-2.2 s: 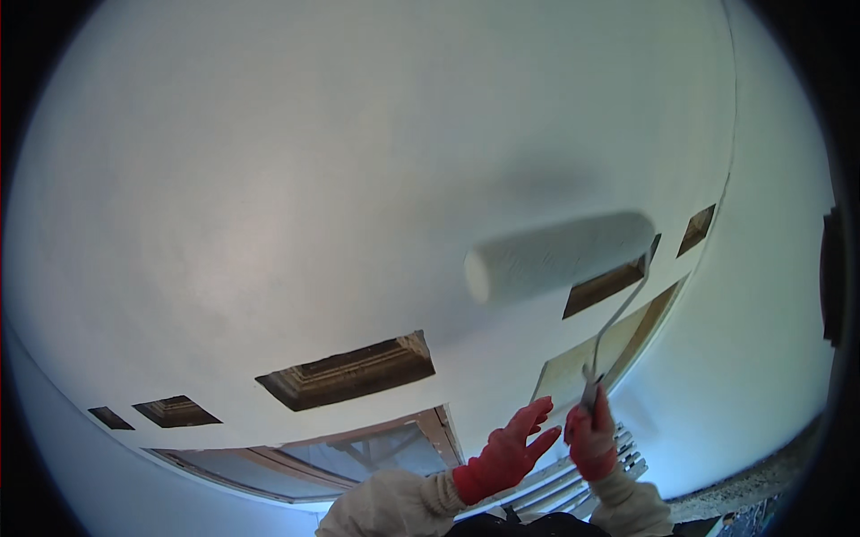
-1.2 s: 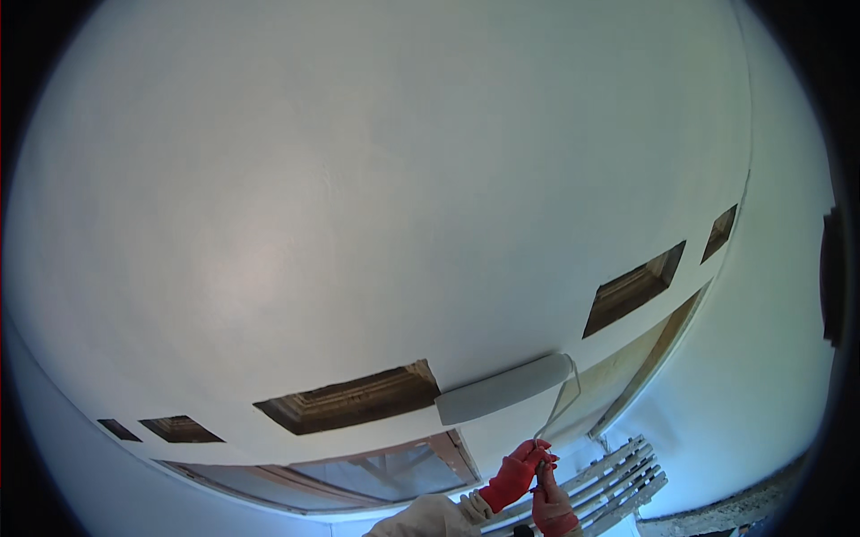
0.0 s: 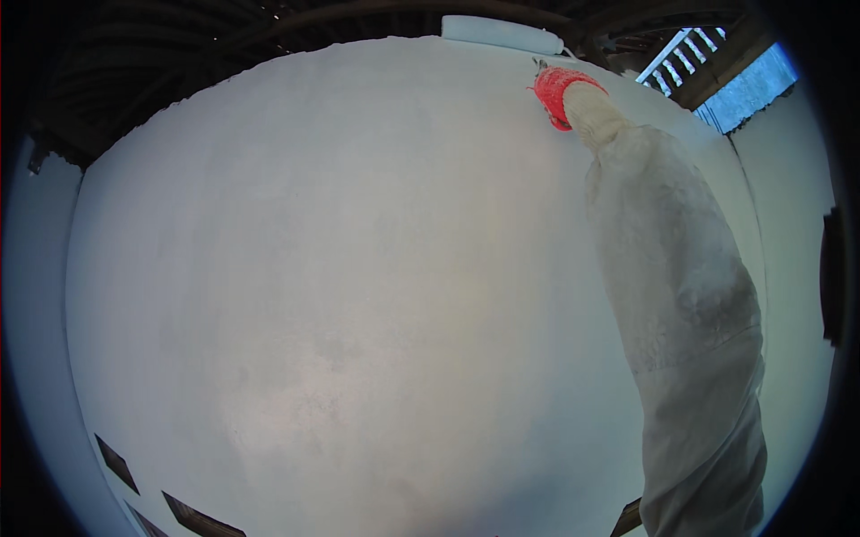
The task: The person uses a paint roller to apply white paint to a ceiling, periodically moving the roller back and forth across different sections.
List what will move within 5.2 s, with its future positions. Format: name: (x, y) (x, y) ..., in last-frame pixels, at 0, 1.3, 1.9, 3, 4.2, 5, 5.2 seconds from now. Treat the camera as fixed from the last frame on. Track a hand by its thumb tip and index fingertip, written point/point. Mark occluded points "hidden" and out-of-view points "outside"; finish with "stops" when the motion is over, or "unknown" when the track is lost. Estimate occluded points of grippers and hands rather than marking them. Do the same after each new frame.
white paint roller: (501, 35) (699, 470) (642, 470) hidden hidden hidden hidden
right hand: (538, 92)/(534, 94) (713, 480)/(689, 492) outside unknown

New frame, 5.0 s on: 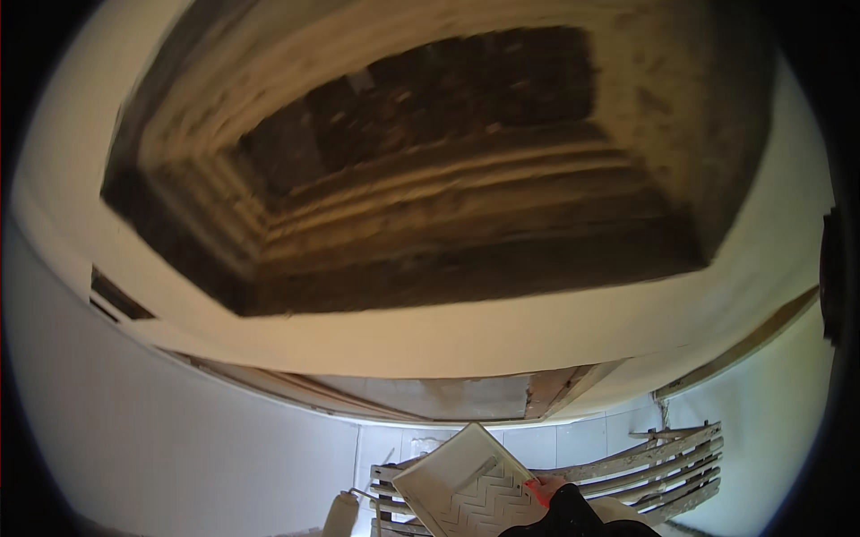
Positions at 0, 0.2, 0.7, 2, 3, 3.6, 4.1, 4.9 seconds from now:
white paint roller: (341, 516) (369, 491) (489, 461) (587, 464) (738, 369) (615, 188) outside (621, 166)
ribbed plastic paint tray: (468, 489) (485, 485) (580, 478) (615, 488) hidden hidden (657, 509) (657, 509)
left hand: outside (403, 528)/(414, 530) (495, 450)/(506, 459) (516, 466)/(521, 476) (587, 444)/(594, 466) (638, 404)/(639, 428) unknown
right hand: (529, 482)/(529, 482) (548, 488)/(545, 491) (603, 519)/(597, 519) (601, 523)/(601, 522) (720, 353)/(711, 291) (620, 433)/(643, 348) (640, 422)/(708, 310) (602, 475)/(593, 465)

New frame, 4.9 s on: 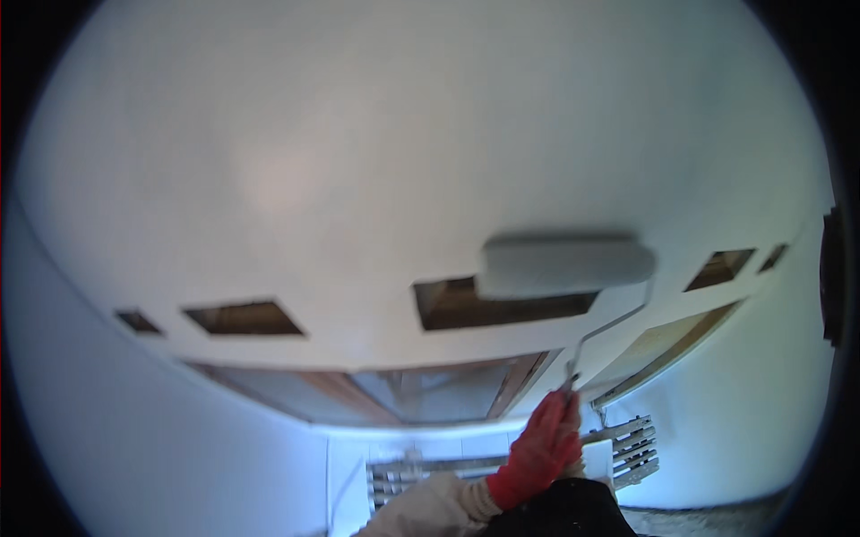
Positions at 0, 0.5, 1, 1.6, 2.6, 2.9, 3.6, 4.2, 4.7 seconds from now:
white paint roller: (564, 267) (589, 229) (570, 245) (557, 262) (589, 145) hidden (612, 32) (566, 250) outside
left hand: (575, 437)/(560, 397) (562, 427)/(547, 384) (553, 427)/(556, 392) (526, 427)/(533, 395) (550, 419)/(569, 388) (549, 396)/(561, 362) (559, 402)/(571, 366) (568, 418)/(579, 384) (571, 389)/(587, 355)
right hand: (558, 407)/(551, 403) (577, 378)/(577, 368) (556, 382)/(556, 384) (548, 388)/(546, 390) (576, 332)/(574, 337) (671, 94)/(658, 105) (631, 260)/(621, 267) (553, 387)/(557, 379) (684, 177)/(708, 128)

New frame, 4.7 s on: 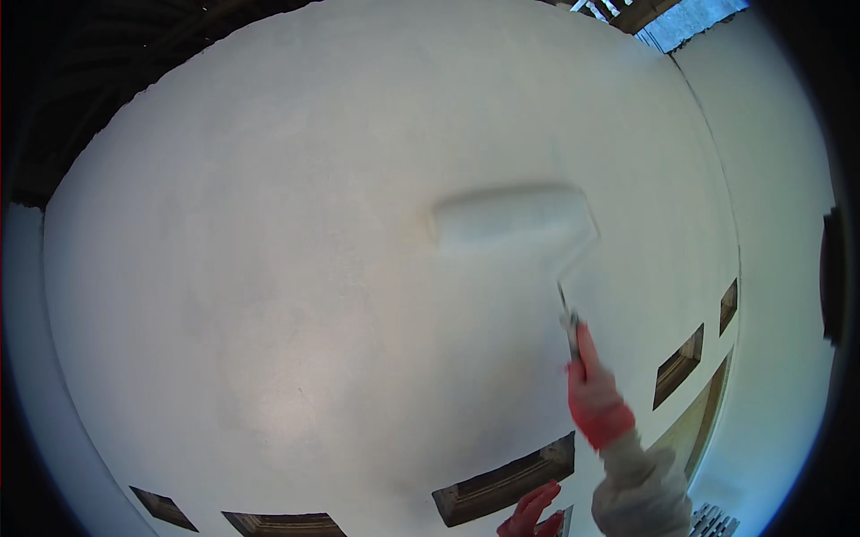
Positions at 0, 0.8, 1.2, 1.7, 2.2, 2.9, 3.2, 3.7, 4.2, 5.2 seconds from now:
white paint roller: (509, 217) (459, 96) (450, 44) (546, 385) (529, 350) (551, 453) (549, 352) (443, 41) outside (369, 37)
left hand: (559, 513)/(557, 489) (581, 482)/(579, 447) (585, 472)/(581, 441) (602, 520)/(598, 490) (597, 528)/(598, 499) outside/(588, 517) (591, 517)/(596, 486) (562, 475)/(562, 434) (469, 445)/(456, 405) (479, 499)/(472, 468)
right hand: (576, 365)/(583, 324) (558, 206)/(547, 193) (523, 125)/(514, 106) (589, 498)/(601, 465) (579, 468)/(595, 433) (577, 536)/(580, 518) (592, 479)/(609, 443) (531, 114)/(520, 89) outside (433, 100)/(435, 66)

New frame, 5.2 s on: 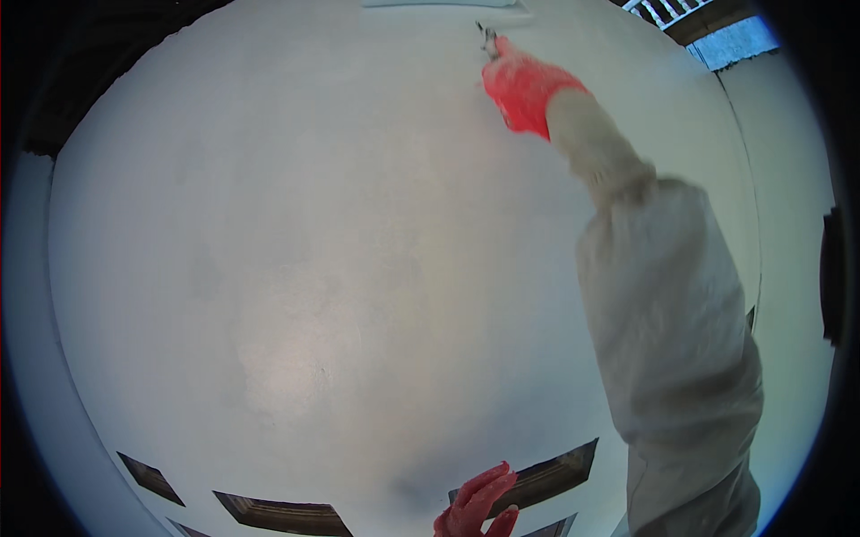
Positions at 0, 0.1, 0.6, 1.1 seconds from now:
white paint roller: (441, 4) (448, 42) (438, 117) (506, 379)
left hand: (513, 507)/(512, 475) (519, 517)/(521, 485) outside/(516, 511) outside
right hand: (502, 79)/(506, 46) (525, 169)/(533, 127) (516, 290)/(533, 235) (530, 517)/(556, 482)

